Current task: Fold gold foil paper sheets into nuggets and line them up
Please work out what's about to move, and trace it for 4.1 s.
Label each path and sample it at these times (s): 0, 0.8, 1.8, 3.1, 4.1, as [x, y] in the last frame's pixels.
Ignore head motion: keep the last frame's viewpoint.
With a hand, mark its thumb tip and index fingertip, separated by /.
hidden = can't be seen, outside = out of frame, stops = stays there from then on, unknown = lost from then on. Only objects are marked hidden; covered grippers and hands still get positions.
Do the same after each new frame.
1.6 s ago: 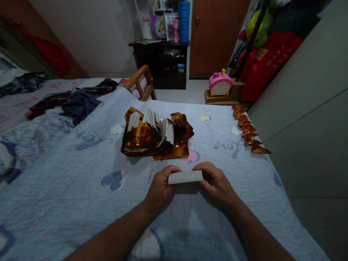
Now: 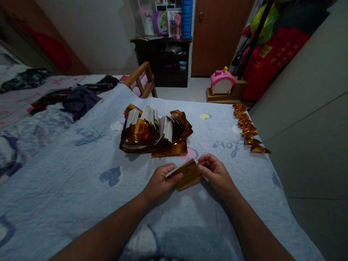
gold foil sheet with white back: [186, 175] [183, 162] [193, 173] [189, 174] [187, 173]
left hand: [183, 173]/[180, 180] [184, 172]/[182, 163] [186, 186]/[184, 163] [177, 174]/[182, 171] [182, 183]/[186, 181]
right hand: [197, 167]/[198, 162] [186, 184]/[183, 161] [194, 169]/[195, 167] [202, 180]/[193, 176] [199, 185]/[193, 185]

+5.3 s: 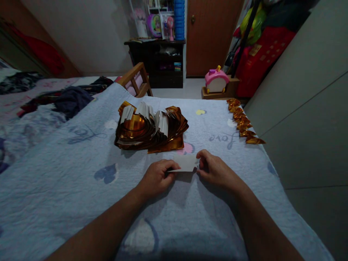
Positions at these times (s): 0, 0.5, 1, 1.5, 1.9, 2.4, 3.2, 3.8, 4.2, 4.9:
left hand: [174, 174]/[179, 174] [174, 178]/[180, 178] [175, 181]/[181, 179] [182, 176]/[184, 177] [178, 170]/[181, 168] [177, 172]/[184, 171] [176, 174]/[187, 170] [176, 174]/[187, 169] [176, 174]/[188, 169] [182, 172]/[187, 170]
right hand: [201, 171]/[197, 162] [203, 170]/[189, 160] [204, 174]/[194, 170] [194, 172]/[193, 178] [195, 170]/[195, 177] [196, 168]/[197, 171] [198, 169]/[197, 166] [197, 170]/[195, 166] [198, 170]/[197, 166] [195, 167]/[199, 168]

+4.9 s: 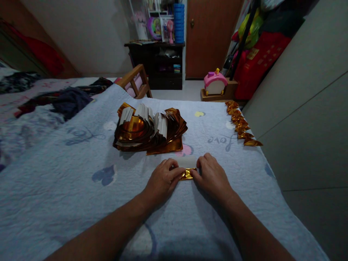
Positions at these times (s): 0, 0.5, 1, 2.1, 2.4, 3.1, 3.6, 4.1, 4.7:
gold foil sheet with white back: [186, 170] [186, 169] [185, 166] [185, 165] [185, 165] [181, 162] stops
left hand: [181, 174]/[186, 172] [180, 174]/[185, 171] [178, 172]/[174, 154] [178, 169]/[182, 166] [178, 167]/[182, 162] [176, 163]/[177, 161] [176, 163]/[176, 161] [177, 168]/[176, 160] [176, 168]/[175, 160]
right hand: [193, 169]/[197, 170] [195, 169]/[196, 170] [194, 169]/[190, 168] [190, 168]/[184, 161] [189, 168]/[185, 160] [189, 164]/[198, 154] [189, 166]/[191, 168] stops

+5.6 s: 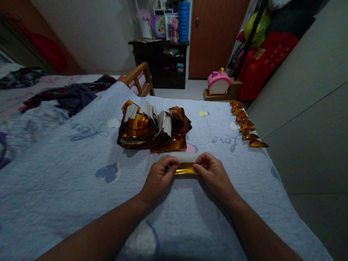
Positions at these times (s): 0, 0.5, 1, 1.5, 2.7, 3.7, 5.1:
left hand: [177, 165]/[180, 167] [178, 166]/[183, 168] [179, 166]/[183, 167] [179, 166]/[181, 166] [179, 165]/[182, 164] [181, 169]/[186, 173] [181, 172]/[184, 170]
right hand: [194, 166]/[197, 164] [195, 163]/[200, 153] [195, 164]/[193, 168] [194, 164]/[194, 168] [195, 163]/[193, 164] [193, 165]/[190, 169] [199, 165]/[197, 157]

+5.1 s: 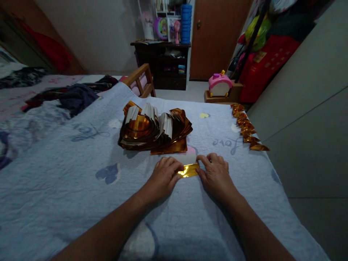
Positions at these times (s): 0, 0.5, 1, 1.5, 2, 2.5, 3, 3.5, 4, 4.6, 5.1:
gold foil sheet with white back: [188, 166] [186, 168] [187, 171] [185, 170] [183, 173] [185, 180] [187, 178] stops
left hand: [182, 174]/[184, 172] [182, 178]/[183, 172] [180, 175]/[185, 177] [177, 173]/[181, 176] [172, 174]/[178, 176] [179, 183]/[186, 184] [184, 183]/[187, 183] [184, 183]/[187, 184] [186, 184]/[188, 183] [184, 186]/[184, 188] [185, 183]/[181, 189]
right hand: [199, 168]/[197, 159] [196, 178]/[189, 169] [199, 178]/[193, 177] [200, 180]/[193, 180] [193, 185]/[188, 188] [191, 185]/[186, 189] [190, 186]/[187, 190] [192, 181]/[191, 181] [191, 181]/[189, 184] [189, 181]/[190, 187] [190, 177]/[192, 185]

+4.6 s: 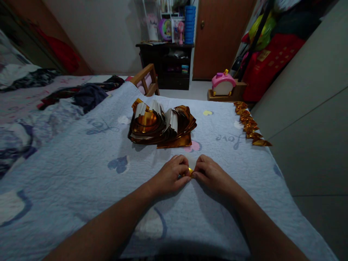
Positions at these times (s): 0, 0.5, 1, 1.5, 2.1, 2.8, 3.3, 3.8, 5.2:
gold foil sheet with white back: [191, 170] [191, 169] [191, 169] [192, 170] [193, 170] [193, 170] [194, 169] [195, 169] [195, 164]
left hand: [189, 177]/[189, 179] [190, 174]/[187, 179] [189, 174]/[186, 179] [189, 175]/[188, 177] [192, 176]/[190, 176] [192, 176]/[194, 175] [193, 177]/[195, 173] [192, 177]/[195, 173] [191, 175]/[202, 166]
right hand: [194, 173]/[195, 178] [194, 170]/[196, 176] [194, 170]/[196, 176] [194, 170]/[195, 175] [194, 170]/[196, 173] [198, 170]/[199, 171] [193, 173]/[196, 162] [198, 173]/[195, 154] [195, 174]/[190, 150]

